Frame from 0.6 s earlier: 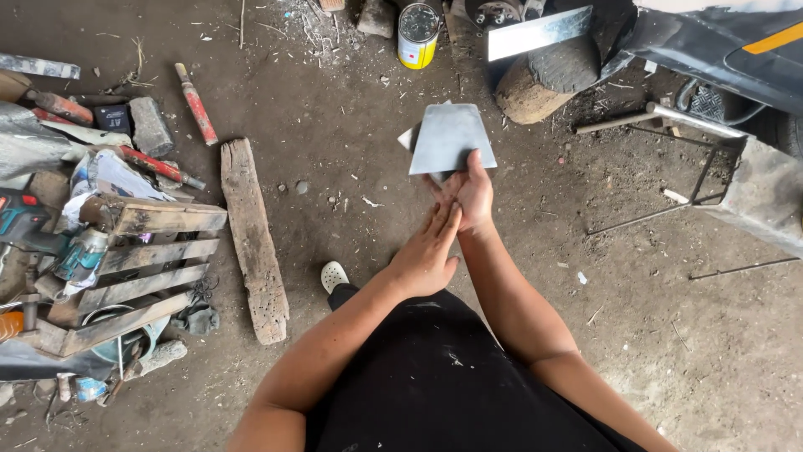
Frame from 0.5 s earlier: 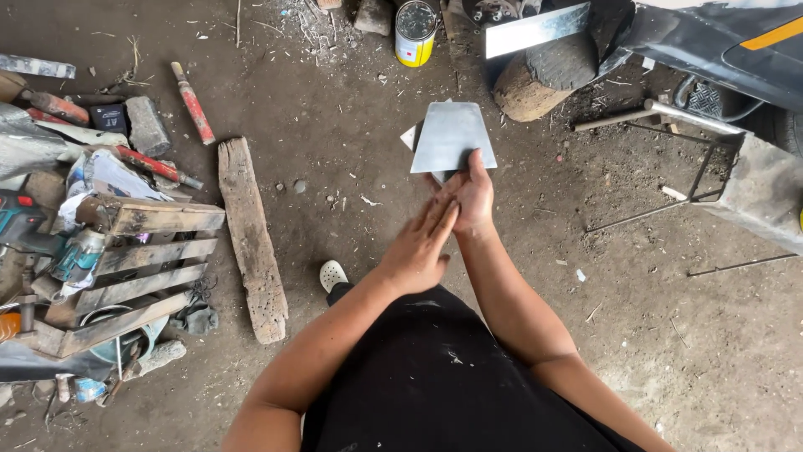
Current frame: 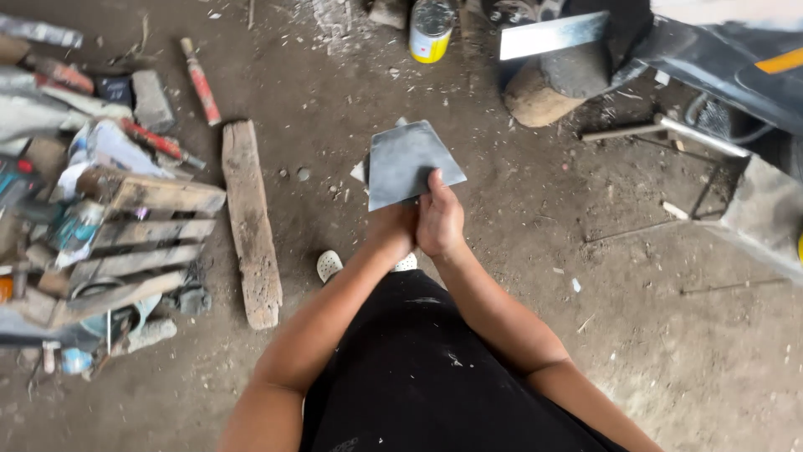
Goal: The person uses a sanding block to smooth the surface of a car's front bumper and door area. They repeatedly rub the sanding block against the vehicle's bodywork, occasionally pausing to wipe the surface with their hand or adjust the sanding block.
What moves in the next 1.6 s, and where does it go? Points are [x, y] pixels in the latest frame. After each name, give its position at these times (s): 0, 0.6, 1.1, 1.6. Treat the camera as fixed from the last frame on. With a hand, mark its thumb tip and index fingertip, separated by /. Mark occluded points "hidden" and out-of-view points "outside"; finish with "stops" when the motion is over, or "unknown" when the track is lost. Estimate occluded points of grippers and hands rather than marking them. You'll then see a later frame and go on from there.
stack of trapezoid metal putty scrapers: [410, 163] [284, 145] [119, 101] [90, 68]
left hand: [413, 210]/[414, 182] [266, 168]/[254, 152] [122, 121]/[98, 108] [96, 88]/[85, 77]
right hand: [445, 170]/[425, 159] [298, 138]/[295, 133] [123, 107]/[125, 97] [71, 41]/[73, 36]

